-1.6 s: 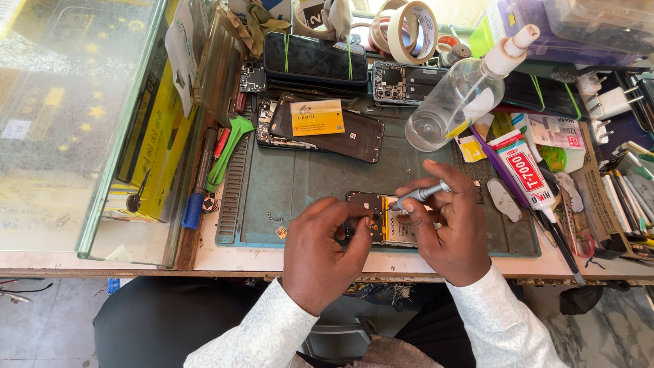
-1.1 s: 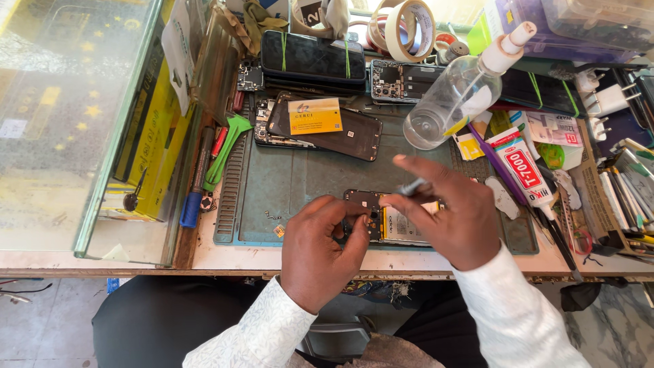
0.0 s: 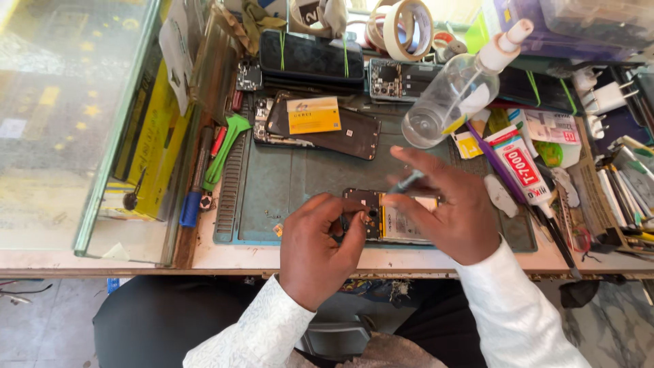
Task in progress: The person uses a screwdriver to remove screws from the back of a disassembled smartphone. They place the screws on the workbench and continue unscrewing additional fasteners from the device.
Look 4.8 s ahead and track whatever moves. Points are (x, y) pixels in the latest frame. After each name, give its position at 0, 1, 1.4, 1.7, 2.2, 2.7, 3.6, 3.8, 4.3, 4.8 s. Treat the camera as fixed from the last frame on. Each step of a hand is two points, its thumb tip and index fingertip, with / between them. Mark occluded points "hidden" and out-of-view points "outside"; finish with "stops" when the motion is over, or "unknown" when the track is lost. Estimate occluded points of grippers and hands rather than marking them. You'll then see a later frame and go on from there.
silver precision screwdriver: (406, 184) (400, 191) (400, 193) (402, 191) (404, 191) (415, 189) (421, 194) (431, 199) (427, 204) (424, 206)
left hand: (360, 217)/(359, 211) (361, 216)/(360, 211) (359, 214)/(360, 208) (357, 211)/(361, 207) (359, 213)/(362, 207) (372, 241)/(370, 238) (368, 235)/(370, 227) (367, 224)/(369, 217) stops
right hand: (391, 203)/(398, 151) (392, 207)/(390, 161) (391, 207)/(394, 163) (391, 207)/(396, 162) (391, 206)/(397, 159) (404, 200)/(425, 149) (409, 207)/(432, 160) (422, 212)/(447, 163) (421, 215)/(446, 185) (419, 219)/(440, 189)

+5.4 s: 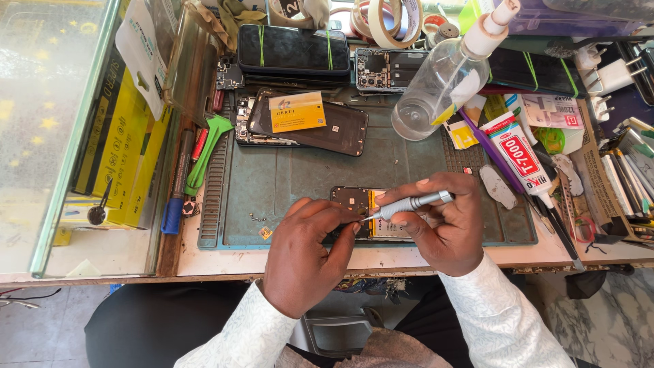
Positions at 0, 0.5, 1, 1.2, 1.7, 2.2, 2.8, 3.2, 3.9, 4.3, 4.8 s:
silver precision screwdriver: (410, 204) (415, 190) (404, 192) (402, 193) (399, 197) (386, 198) (382, 200) (390, 193) (390, 195) (452, 169) (437, 142)
left hand: (352, 228)/(355, 221) (349, 228)/(357, 202) (346, 232)/(354, 204) (346, 234)/(353, 205) (345, 233)/(353, 205) (344, 235)/(353, 204) (346, 232)/(352, 205) (346, 233)/(353, 213) stops
right hand: (398, 218)/(425, 186) (403, 205)/(435, 153) (389, 205)/(412, 157) (386, 207)/(408, 159) (380, 210)/(402, 163) (383, 216)/(381, 170) (376, 215)/(371, 162) (380, 210)/(386, 161) (383, 214)/(389, 161) (443, 174)/(479, 131) (427, 147)/(455, 109)

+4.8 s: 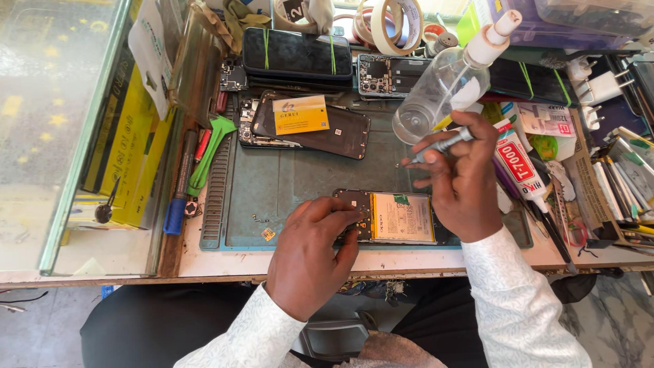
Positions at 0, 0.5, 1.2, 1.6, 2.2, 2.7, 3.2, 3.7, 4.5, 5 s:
silver precision screwdriver: (439, 147) (444, 147) (420, 193) (405, 205) (403, 192) (400, 193) (390, 199) (373, 204) (366, 203) (374, 204)
left hand: (351, 235)/(355, 217) (350, 234)/(354, 216) (360, 232)/(354, 217) (354, 228)/(353, 218) (350, 218)/(352, 212) (348, 220)/(351, 216) (318, 204)/(331, 167) (317, 206)/(328, 167) (315, 208)/(326, 166) (312, 207)/(325, 163)
right hand: (430, 151)/(457, 115) (432, 146)/(460, 114) (409, 204)/(441, 163) (396, 218)/(422, 178) (399, 202)/(425, 157) (391, 205)/(419, 158) (375, 213)/(393, 170) (359, 222)/(366, 174) (369, 221)/(361, 169) (377, 218)/(362, 171)

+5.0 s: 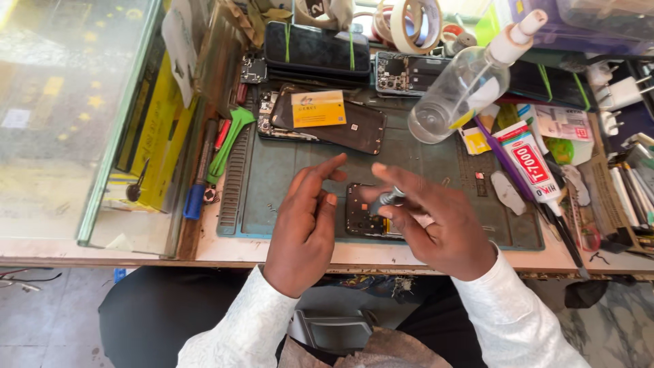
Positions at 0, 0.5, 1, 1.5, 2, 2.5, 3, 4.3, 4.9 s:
silver precision screwdriver: (387, 198) (386, 196) (408, 225) (385, 251) (388, 249) (446, 159) (446, 148) (407, 187) (406, 185)
left hand: (326, 200)/(341, 157) (340, 214)/(345, 162) (351, 228)/(347, 165) (354, 226)/(348, 162) (355, 227)/(347, 158) (354, 224)/(346, 156) (350, 227)/(343, 159) (355, 213)/(359, 203) (352, 214)/(359, 201)
right hand: (390, 213)/(377, 165) (385, 214)/(385, 157) (395, 234)/(401, 225) (391, 257)/(378, 235) (389, 254)/(379, 236) (434, 169)/(436, 148) (435, 156)/(442, 141) (404, 202)/(428, 141) (401, 199)/(428, 138)

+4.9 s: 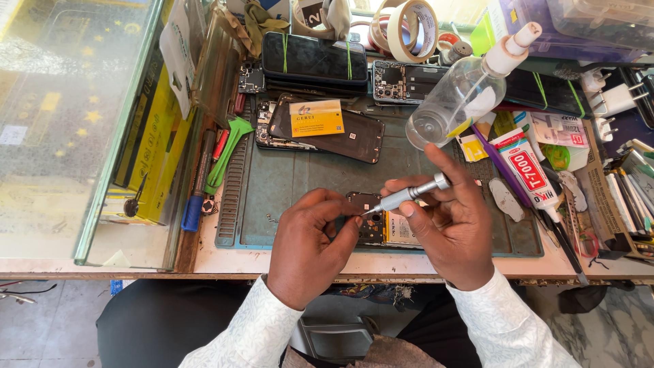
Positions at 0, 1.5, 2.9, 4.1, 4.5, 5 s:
silver precision screwdriver: (409, 194) (368, 175) (367, 176) (435, 172) (406, 199) (415, 196)
left hand: (355, 223)/(362, 210) (329, 222)/(314, 148) (328, 219)/(318, 146) (353, 219)/(351, 190) (356, 216)/(354, 210) (355, 215)/(358, 205)
right hand: (404, 208)/(431, 147) (352, 196)/(357, 135) (358, 197)/(360, 140) (417, 186)/(446, 138) (393, 214)/(417, 165) (402, 211)/(435, 158)

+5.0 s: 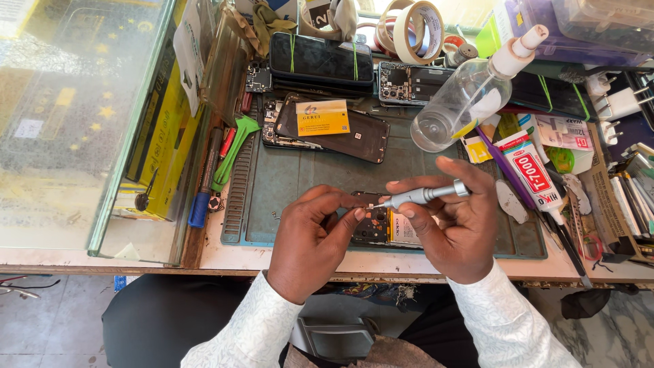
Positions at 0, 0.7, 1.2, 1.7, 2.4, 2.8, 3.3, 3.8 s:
silver precision screwdriver: (421, 195) (419, 195) (417, 194) (397, 215) (386, 225) (383, 224) (385, 230) (390, 228)
left hand: (361, 214)/(364, 204) (361, 215)/(365, 204) (355, 222)/(368, 201) (342, 221)/(356, 179) (340, 217)/(353, 174) stops
right hand: (408, 210)/(442, 158) (403, 209)/(436, 159) (401, 209)/(434, 157) (384, 230)/(400, 177) (376, 242)/(378, 200) (380, 247)/(380, 196) (388, 246)/(381, 203) (381, 240)/(382, 197)

